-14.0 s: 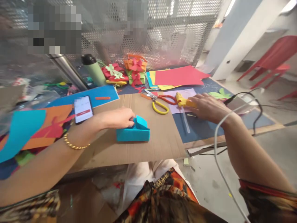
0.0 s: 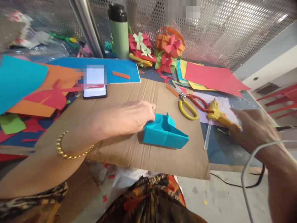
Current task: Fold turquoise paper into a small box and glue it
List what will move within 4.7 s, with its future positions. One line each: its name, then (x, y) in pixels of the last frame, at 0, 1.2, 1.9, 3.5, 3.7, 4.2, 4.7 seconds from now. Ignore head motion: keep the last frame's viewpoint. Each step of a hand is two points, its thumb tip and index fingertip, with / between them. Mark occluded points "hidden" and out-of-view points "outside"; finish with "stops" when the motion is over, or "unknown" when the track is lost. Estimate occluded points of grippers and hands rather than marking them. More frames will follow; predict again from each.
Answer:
right hand: (228, 119)/(223, 109) (167, 129)/(161, 131) (167, 130)/(161, 129) (167, 128)/(158, 124) (165, 126)/(156, 120) (169, 119)/(160, 115) (174, 113)/(172, 117)

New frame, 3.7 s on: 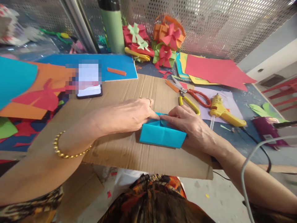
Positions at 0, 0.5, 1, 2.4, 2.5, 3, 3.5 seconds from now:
left hand: (149, 115)/(152, 125) (147, 115)/(150, 124) (146, 115)/(142, 112) (152, 119)/(142, 120) (149, 125)/(141, 123) (149, 114)/(148, 114) (141, 118)/(142, 118)
right hand: (165, 125)/(155, 118) (169, 117)/(159, 113) (175, 111)/(172, 115) (169, 122)/(173, 124) (169, 121)/(172, 123) (170, 118)/(172, 120) (167, 118)/(168, 121)

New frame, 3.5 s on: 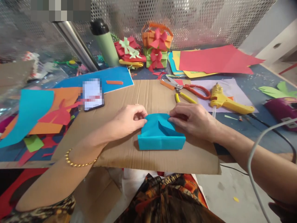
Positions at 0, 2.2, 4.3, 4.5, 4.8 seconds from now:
left hand: (140, 120)/(141, 120) (144, 123)/(147, 128) (144, 125)/(151, 128) (142, 122)/(149, 128) (143, 125)/(161, 121)
right hand: (165, 116)/(168, 119) (171, 124)/(169, 131) (169, 122)/(168, 127) (171, 123)/(168, 128) (173, 122)/(171, 128)

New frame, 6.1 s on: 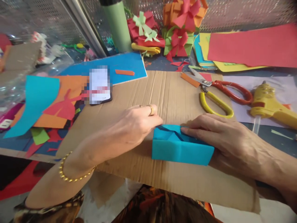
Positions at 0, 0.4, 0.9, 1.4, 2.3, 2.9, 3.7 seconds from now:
left hand: (149, 120)/(150, 130) (145, 128)/(151, 129) (153, 127)/(160, 130) (156, 122)/(155, 131) (153, 119)/(149, 123) (159, 125)/(152, 132) (158, 127)/(163, 128)
right hand: (190, 139)/(175, 136) (188, 139)/(175, 134) (186, 137)/(168, 132) (185, 138)/(172, 136) (185, 136)/(171, 134) (183, 136)/(168, 134) (185, 137)/(169, 135)

